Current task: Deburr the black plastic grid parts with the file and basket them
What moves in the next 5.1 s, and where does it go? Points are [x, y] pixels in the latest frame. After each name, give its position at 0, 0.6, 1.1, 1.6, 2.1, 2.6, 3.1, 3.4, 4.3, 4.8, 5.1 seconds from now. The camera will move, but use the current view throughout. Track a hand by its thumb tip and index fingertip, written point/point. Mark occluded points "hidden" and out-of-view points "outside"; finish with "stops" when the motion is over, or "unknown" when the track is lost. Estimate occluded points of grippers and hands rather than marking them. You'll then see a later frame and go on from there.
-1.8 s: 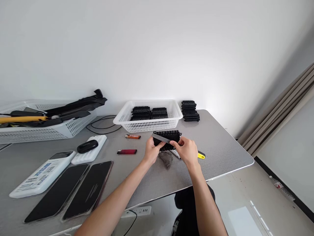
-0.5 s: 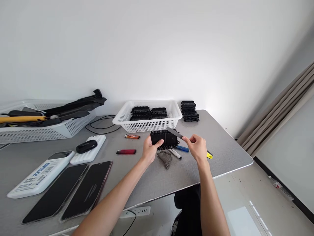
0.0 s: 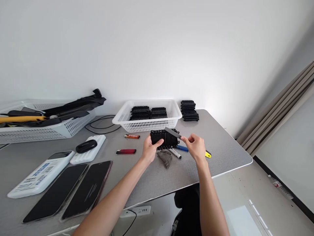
black plastic grid part: [164, 139] [164, 139] [165, 140] [166, 140] [170, 143] [169, 144] [166, 138] [171, 138] [165, 143] stops
metal file with yellow and black handle: [187, 142] [193, 141] [192, 141] [194, 141] [188, 139] [188, 139] [188, 142] [189, 140] [173, 146] [175, 144] [176, 144]
left hand: [165, 139]/[160, 135] [166, 139]/[160, 135] [166, 140]/[161, 135] [167, 140]/[162, 135] [171, 143]/[167, 137] [167, 138]/[164, 135] [158, 134]/[160, 134] [163, 138]/[161, 136] [166, 140]/[161, 135] [165, 139]/[159, 134] [165, 139]/[158, 134]
right hand: [184, 137]/[192, 145] [186, 136]/[194, 145] [185, 137]/[193, 145] [188, 135]/[195, 144] [177, 138]/[185, 137] [180, 139]/[179, 141] [178, 137]/[178, 140] [179, 136]/[179, 141] [170, 141]/[171, 152] [173, 140]/[172, 151] [174, 139]/[174, 151]

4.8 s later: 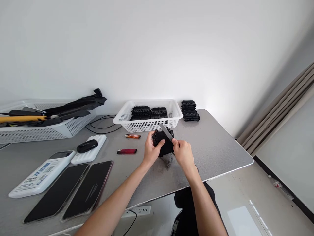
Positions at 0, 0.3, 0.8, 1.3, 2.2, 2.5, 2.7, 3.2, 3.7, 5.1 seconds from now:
black plastic grid part: [164, 142] [164, 142] [163, 142] [163, 142] [167, 142] [169, 141] [169, 142] [173, 136] [170, 136] [170, 134]
metal file with yellow and black handle: [176, 144] [177, 144] [174, 144] [172, 144] [183, 142] [184, 142] [184, 142] [187, 139] [174, 147] [188, 146]
left hand: [165, 139]/[159, 134] [165, 139]/[159, 134] [165, 139]/[158, 133] [164, 139]/[158, 133] [167, 139]/[161, 132] [158, 135]/[158, 133] [157, 134]/[157, 136] [152, 132]/[159, 139] [163, 136]/[163, 138] [164, 141]/[163, 135]
right hand: [173, 140]/[173, 151] [175, 139]/[175, 151] [173, 140]/[174, 153] [171, 141]/[173, 154] [173, 143]/[175, 144] [175, 142]/[176, 142] [175, 142]/[177, 143] [179, 139]/[180, 139] [176, 144]/[171, 140] [180, 141]/[188, 150]

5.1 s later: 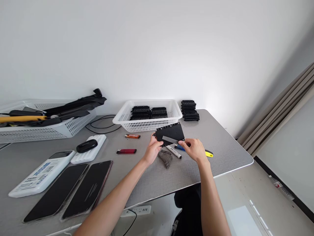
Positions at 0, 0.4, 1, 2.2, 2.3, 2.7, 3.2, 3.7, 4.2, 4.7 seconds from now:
metal file with yellow and black handle: [187, 146] [185, 146] [185, 145] [185, 145] [185, 145] [185, 145] [192, 144] [194, 145] [193, 141] [188, 139]
right hand: [179, 141]/[188, 150] [178, 142]/[186, 150] [177, 142]/[187, 149] [177, 142]/[186, 149] [177, 142]/[187, 149] [177, 141]/[187, 149] [184, 141]/[194, 148] [185, 141]/[194, 148] [185, 139]/[193, 146] [182, 136]/[184, 138]

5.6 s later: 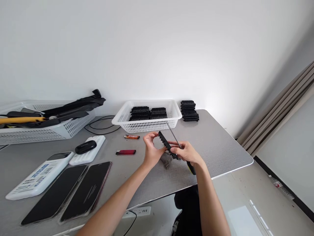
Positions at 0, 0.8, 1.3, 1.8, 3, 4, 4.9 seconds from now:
black plastic grid part: [168, 146] [163, 144] [162, 145] [161, 145] [162, 144] [165, 148] [172, 137]
metal file with yellow and black handle: [181, 147] [186, 144] [184, 148] [184, 147] [184, 147] [183, 145] [194, 143]
left hand: [169, 146]/[156, 137] [165, 144]/[153, 142] [164, 144]/[151, 143] [163, 143]/[150, 142] [163, 143]/[151, 142] [167, 146]/[158, 145] [170, 150]/[161, 131]
right hand: [171, 150]/[167, 143] [179, 140]/[186, 150] [173, 144]/[182, 152] [176, 144]/[185, 151] [177, 143]/[186, 150] [171, 146]/[179, 149] [182, 140]/[189, 138]

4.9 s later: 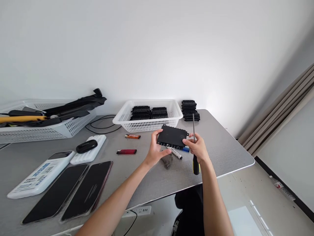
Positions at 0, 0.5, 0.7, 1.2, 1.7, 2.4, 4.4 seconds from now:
black plastic grid part: [172, 137] [166, 139] [166, 139] [168, 141] [168, 142] [167, 142] [165, 140]
metal file with yellow and black handle: [195, 143] [189, 140] [192, 141] [190, 148] [191, 147] [196, 147] [176, 146]
left hand: [171, 149]/[162, 131] [166, 140]/[160, 135] [166, 141]/[160, 137] [168, 143]/[163, 142] [168, 144]/[163, 142] [167, 144]/[161, 142] [156, 134]/[159, 129]
right hand: [183, 140]/[190, 138] [184, 136]/[185, 141] [188, 134]/[192, 145] [177, 143]/[190, 150] [178, 143]/[191, 150] [183, 143]/[195, 149] [167, 148]/[171, 148]

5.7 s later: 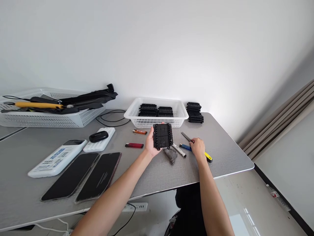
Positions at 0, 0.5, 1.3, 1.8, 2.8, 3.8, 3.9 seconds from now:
black plastic grid part: [163, 136] [161, 135] [169, 140] [170, 141] [169, 140] [163, 136] [166, 139]
grey steel wool wad: [171, 155] [171, 153] [180, 135] [182, 135] [179, 136] [179, 148] [183, 137]
left hand: [153, 126]/[164, 123] [150, 126]/[163, 122] [161, 128]/[173, 126] [163, 129]/[175, 127] [162, 129]/[173, 127] [155, 126]/[166, 124] [159, 127]/[170, 126]
right hand: [192, 142]/[191, 140] [169, 154]/[170, 151] [182, 136]/[180, 132] [185, 138]/[181, 130] [181, 142]/[176, 133] [180, 148]/[173, 141] [185, 141]/[180, 132]

